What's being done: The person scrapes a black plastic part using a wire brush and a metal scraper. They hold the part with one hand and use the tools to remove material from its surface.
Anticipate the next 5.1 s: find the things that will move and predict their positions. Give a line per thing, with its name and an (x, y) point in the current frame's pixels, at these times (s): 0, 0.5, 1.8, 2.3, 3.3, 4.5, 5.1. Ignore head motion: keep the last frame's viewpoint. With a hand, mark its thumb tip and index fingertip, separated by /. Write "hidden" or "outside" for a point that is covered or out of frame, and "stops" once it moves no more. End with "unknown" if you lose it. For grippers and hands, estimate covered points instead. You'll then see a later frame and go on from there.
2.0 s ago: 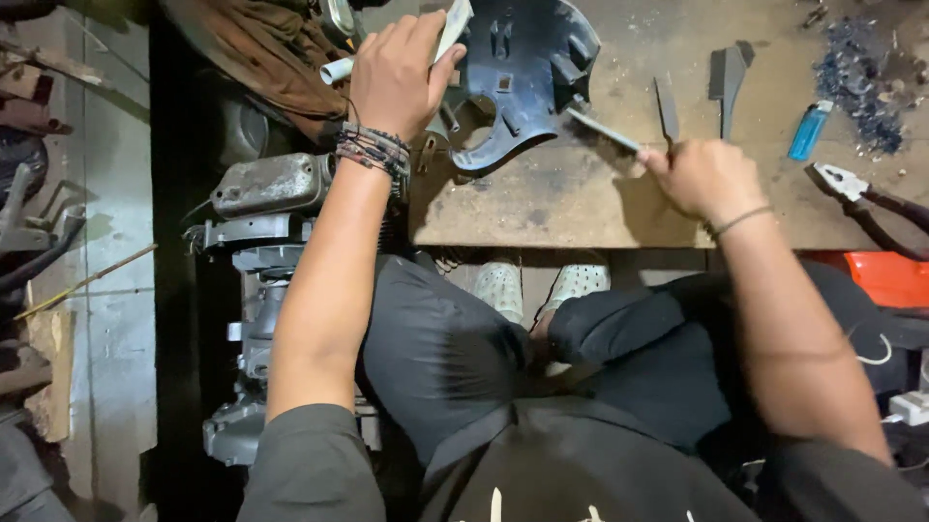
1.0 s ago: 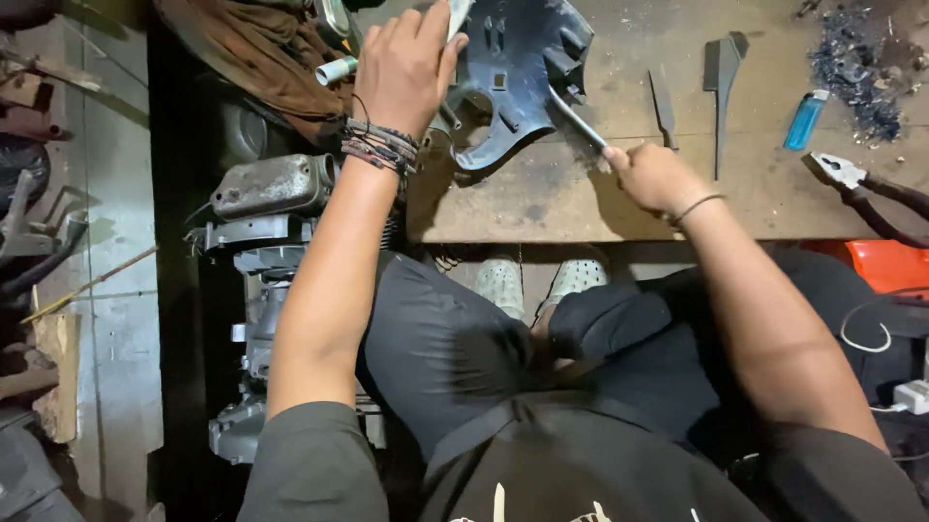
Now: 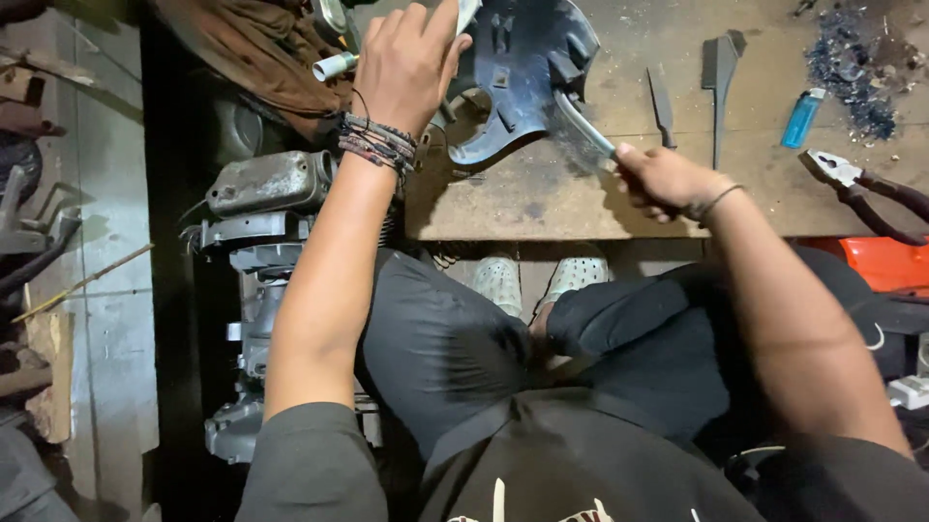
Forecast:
wire brush with red grip: (601, 142) (618, 142) (576, 129) (592, 128) (602, 135) (596, 128) (578, 126)
right hand: (619, 142)/(630, 188) (635, 147)/(667, 189) (595, 145)/(614, 170) (605, 145)/(628, 178) (621, 146)/(647, 181) (606, 140)/(632, 167) (592, 142)/(616, 168)

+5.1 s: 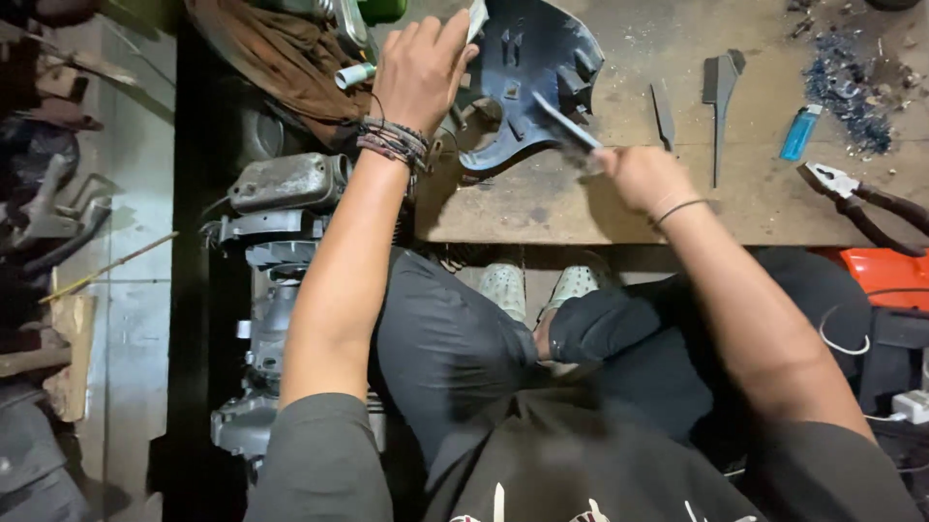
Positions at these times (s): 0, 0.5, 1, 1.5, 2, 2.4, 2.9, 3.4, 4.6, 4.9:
black curved plastic cover: (530, 77) (480, 103) (519, 94) (541, 103) (538, 113) (518, 117) (497, 114) (493, 97) (550, 71) (562, 70)
wire brush with red grip: (581, 135) (620, 86) (620, 55) outside (573, 19) (541, 41) (580, 70) (581, 127) (591, 142) (604, 147)
left hand: (472, 45)/(461, 20) (414, 62)/(406, 69) (481, 52)/(464, 42) (512, 63)/(502, 35) (518, 71)/(497, 55) (474, 86)/(463, 65) (451, 95)/(442, 69) (450, 66)/(446, 44) (494, 41)/(487, 14) (510, 30)/(501, 5)
right hand: (594, 149)/(617, 176) (637, 113)/(657, 150) (632, 91)/(624, 125) outside/(590, 63) (593, 70)/(615, 101) (564, 89)/(599, 111) (609, 98)/(634, 108) (607, 144)/(627, 150) (623, 145)/(637, 169) (624, 165)/(646, 187)

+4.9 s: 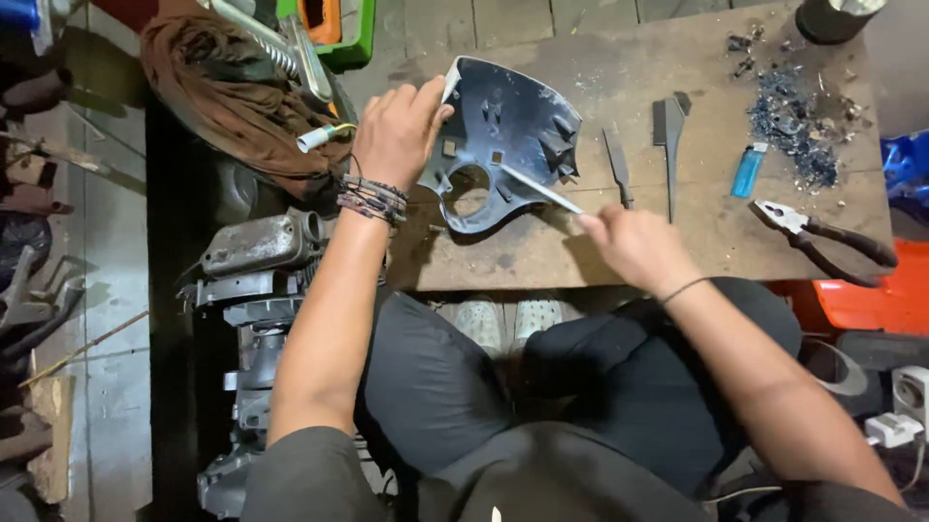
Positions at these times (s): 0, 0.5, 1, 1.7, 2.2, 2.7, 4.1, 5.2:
black curved plastic cover: (507, 141) (519, 143) (511, 142) (527, 129) (529, 129) (516, 131) (511, 133) hidden
wire brush with red grip: (560, 200) (565, 197) (585, 196) (611, 201) (588, 204) (591, 210) (584, 189) (587, 228)
left hand: (452, 109)/(441, 86) (479, 117)/(468, 89) (481, 87)/(463, 79) (505, 58)/(483, 49) (508, 83)/(492, 69) (479, 84)/(475, 66) (477, 77)/(476, 51) unknown
right hand: (580, 219)/(606, 234) (586, 217)/(603, 235) (602, 212)/(626, 243) (629, 221)/(645, 261) (604, 225)/(633, 257) (602, 232)/(630, 258) (605, 209)/(593, 245) (598, 253)/(604, 251)

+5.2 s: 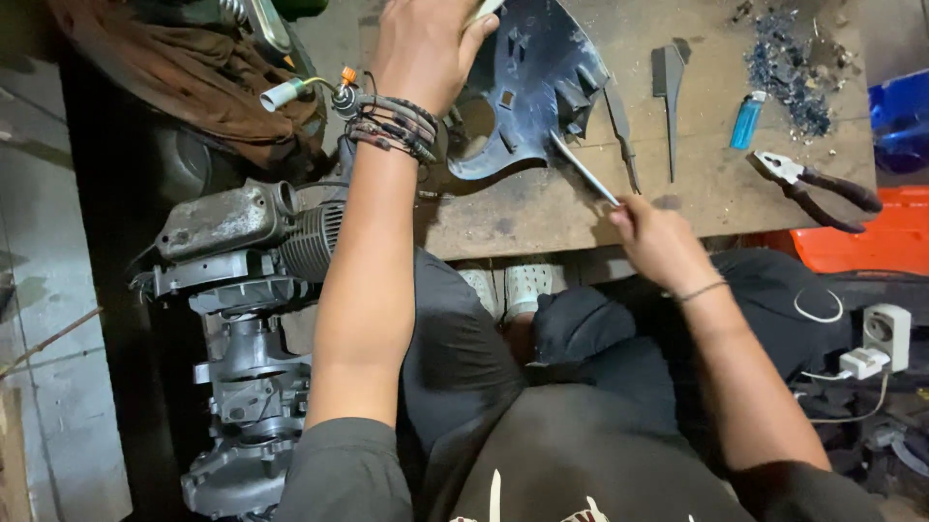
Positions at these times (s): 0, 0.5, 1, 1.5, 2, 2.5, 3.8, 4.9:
black curved plastic cover: hidden hidden (545, 86) (539, 85) (537, 85) (536, 89) (527, 88) (519, 86)
wire brush with red grip: (597, 186) (601, 190) (586, 166) (575, 180) (581, 187) (590, 188) (596, 168) (702, 92)
right hand: (610, 212)/(613, 210) (614, 212)/(628, 224) (601, 196)/(619, 210) (588, 213)/(604, 219) (601, 216)/(609, 227) (608, 214)/(625, 226) (616, 190)/(634, 222) (723, 125)/(695, 158)

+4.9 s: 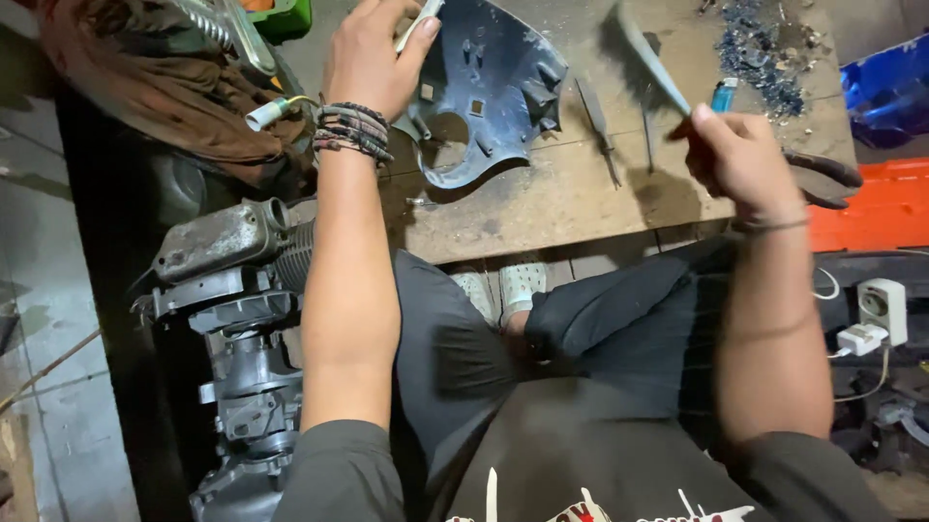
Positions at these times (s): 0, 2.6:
wire brush with red grip: (666, 81) (617, 112)
black tint brush with comb and pointed tail: (646, 87) (552, 148)
right hand: (689, 111)/(667, 146) (608, 181)/(597, 162)

